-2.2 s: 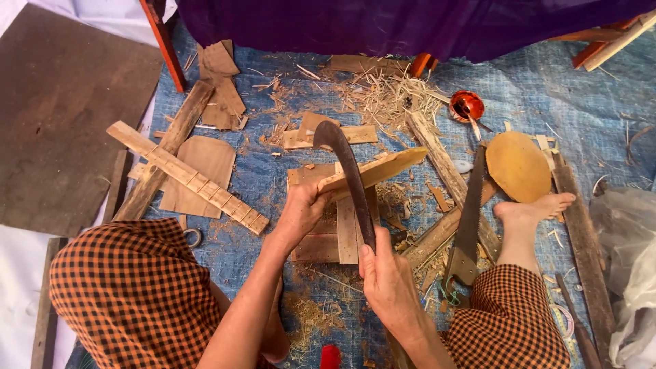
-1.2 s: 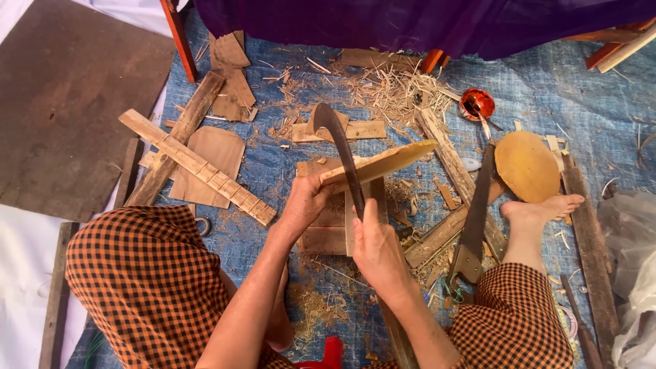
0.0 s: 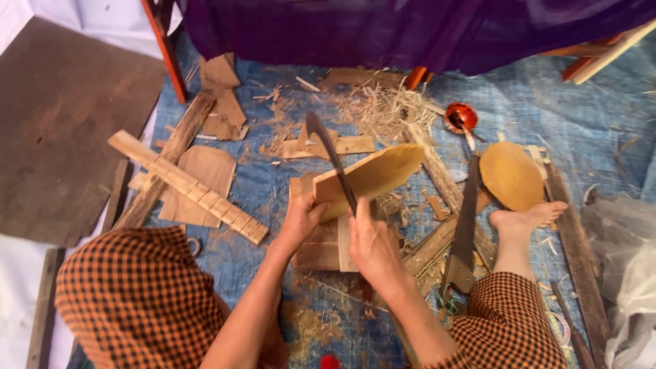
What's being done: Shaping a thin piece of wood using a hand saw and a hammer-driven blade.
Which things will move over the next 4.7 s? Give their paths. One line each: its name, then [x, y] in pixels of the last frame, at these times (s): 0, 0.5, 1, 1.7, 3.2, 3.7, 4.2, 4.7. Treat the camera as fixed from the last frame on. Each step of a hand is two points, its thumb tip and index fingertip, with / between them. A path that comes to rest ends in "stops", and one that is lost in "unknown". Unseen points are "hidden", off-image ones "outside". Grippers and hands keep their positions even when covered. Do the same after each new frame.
long-handled hooked blade: [356, 210] [356, 218] [350, 224] [352, 226] [344, 222] [328, 227] [314, 226] [304, 227]
left hand: [325, 209]/[324, 208] [321, 210]/[321, 203] [323, 216]/[322, 207] [328, 214]/[324, 213] [319, 191]/[300, 168] [325, 234]/[338, 246] [307, 235]/[322, 253] [297, 241]/[308, 258]
right hand: [354, 221]/[357, 211] [353, 232]/[357, 224] [352, 231]/[351, 229] [350, 235]/[351, 234] [334, 198]/[327, 203] [365, 194]/[368, 181] [390, 294]/[405, 286] [408, 293]/[416, 284]

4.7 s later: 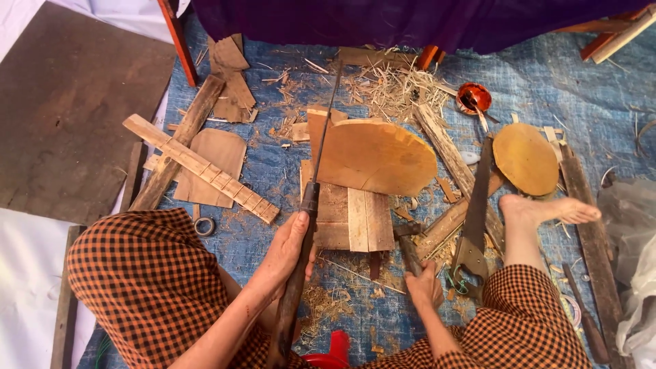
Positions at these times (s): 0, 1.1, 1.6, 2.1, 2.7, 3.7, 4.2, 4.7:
thin rounded wooden board: [371, 156] [359, 159] [353, 161] [360, 164] [367, 166] [373, 169] [377, 165] [379, 169]
long-handled hooked blade: [310, 201] [303, 210] [305, 211] [309, 216] [309, 216] [316, 218] stops
claw hammer: [417, 275] hidden hidden hidden hidden [272, 123] hidden hidden
left hand: [303, 214]/[313, 232] [301, 225]/[313, 232] [304, 226]/[311, 250] [307, 229]/[314, 247] [305, 229]/[316, 246] [311, 234]/[315, 231] [314, 231]/[317, 245] [313, 230]/[316, 254]
right hand: [413, 274]/[421, 265] [391, 134]/[396, 148] [375, 136]/[381, 152] [384, 115]/[391, 132] [387, 105]/[394, 123] [416, 102]/[422, 115] [408, 119]/[414, 129] [405, 139]/[410, 143]

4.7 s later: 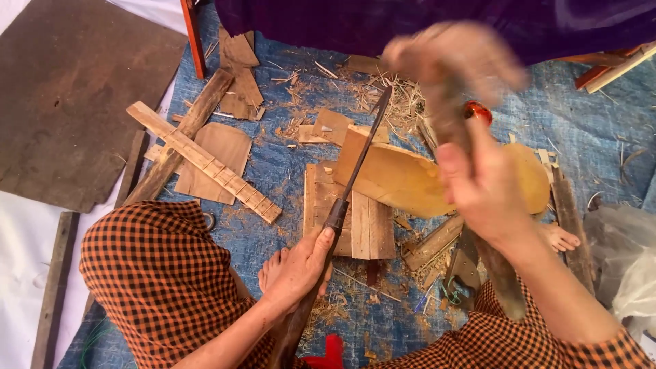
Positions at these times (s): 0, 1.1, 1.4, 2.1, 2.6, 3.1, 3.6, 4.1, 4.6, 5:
thin rounded wooden board: [397, 176] [400, 183] [398, 162] [392, 171] [372, 154] [398, 173] [373, 173] [401, 178] [373, 175] [358, 197]
long-handled hooked blade: [335, 216] [339, 215] [352, 203] [384, 223] [409, 272] [421, 282] stops
claw hammer: [472, 179] [413, 286] [419, 284] stops
left hand: [329, 232]/[327, 256] [329, 224]/[334, 248] [344, 214]/[352, 230] [355, 157]/[362, 140] [337, 159]/[340, 136] [358, 176]/[366, 170] [335, 177]/[332, 168] [348, 177]/[345, 168] [394, 255]/[403, 227] [307, 198]/[303, 188]
right hand: [436, 151]/[435, 155] [417, 244]/[418, 254] [413, 201]/[409, 197] [366, 228]/[365, 218] [403, 279]/[409, 271] [360, 167]/[362, 148] [350, 216]/[360, 213] [417, 245]/[424, 234] [418, 218]/[424, 210] [413, 234]/[413, 217]

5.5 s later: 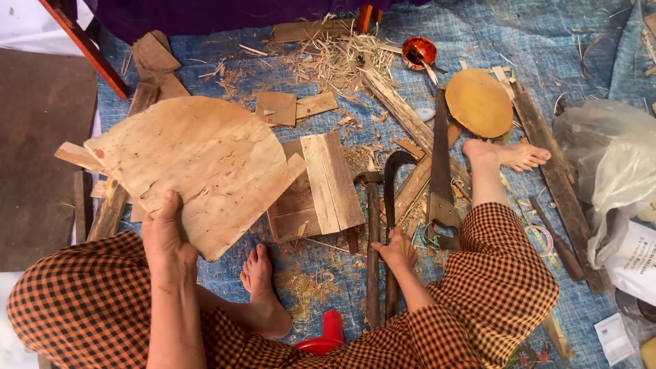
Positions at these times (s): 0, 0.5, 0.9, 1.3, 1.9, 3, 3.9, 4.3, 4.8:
thin rounded wooden board: [195, 169] [182, 166] [233, 159] [234, 133] [250, 126] [247, 117] [256, 124] [263, 127] [279, 129]
long-handled hooked blade: [392, 236] [401, 237] [363, 241] stops
small flat reddish-brown tool: [353, 241] [353, 241] [345, 237] [369, 224] [375, 132] [400, 147] [377, 133] [384, 124] [331, 171]
left hand: [171, 193]/[161, 193] [159, 186]/[149, 188] [194, 183]/[186, 181] [196, 175]/[199, 169] [209, 167]/[233, 152] [223, 173]/[235, 156] [225, 170]/[242, 155] [240, 175]/[257, 161] [247, 176]/[265, 160]
right hand: [373, 242]/[392, 237] [393, 231]/[403, 227] [344, 243]/[353, 235] [374, 232]/[373, 224] [385, 132]/[389, 117] [410, 138]/[418, 131] [385, 134]/[386, 127] [371, 117]/[379, 126] [334, 160]/[338, 165]

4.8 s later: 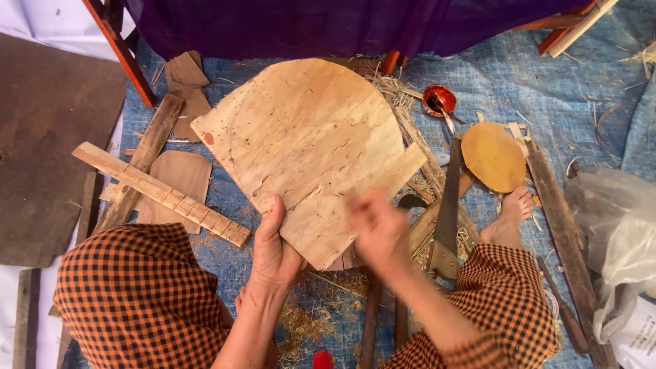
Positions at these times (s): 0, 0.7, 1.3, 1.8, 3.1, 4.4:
thin rounded wooden board: [308, 159] [333, 169] [331, 171] [290, 183] [298, 206] [292, 178]
long-handled hooked blade: [401, 302] [401, 302] [401, 302] [401, 302] [429, 267] [498, 179]
small flat reddish-brown tool: [357, 208] [346, 223] [358, 222] [380, 249] [384, 285] hidden
left hand: [272, 201]/[289, 186] [282, 211]/[301, 199] [291, 215]/[304, 199] [253, 207]/[250, 198] [286, 165]/[267, 166] [278, 163]/[271, 154]
right hand: [359, 197]/[363, 203] [343, 222]/[347, 218] [352, 216]/[358, 215] [371, 253]/[370, 249] [400, 270]/[409, 268] [364, 224]/[368, 200]

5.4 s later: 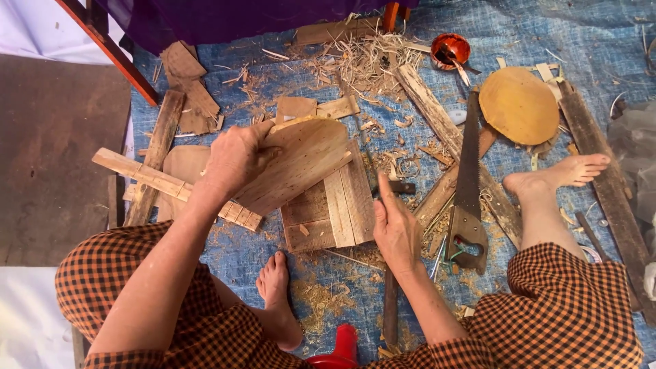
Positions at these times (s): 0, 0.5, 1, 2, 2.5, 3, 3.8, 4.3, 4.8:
thin rounded wooden board: [292, 164] [295, 164] [294, 164] [295, 167] [294, 168] [293, 168] [296, 170] [295, 170] [304, 210]
long-handled hooked blade: [382, 205] [375, 203] [378, 204] [377, 207] [378, 203] [378, 199] [376, 202] [365, 207] [394, 213]
left hand: [273, 151]/[268, 144] [275, 152]/[269, 146] [273, 154]/[267, 146] [271, 158]/[267, 149] [273, 161]/[267, 148] [271, 159]/[269, 149] [271, 160]/[269, 154] [273, 160]/[266, 154] [282, 170]/[280, 155]
right hand: [380, 200]/[382, 173] [374, 203]/[376, 176] [372, 204]/[374, 177] [375, 205]/[378, 180] [378, 204]/[381, 178] [378, 201]/[381, 175] [378, 206]/[377, 180] [364, 215]/[365, 187] [390, 212]/[392, 196]

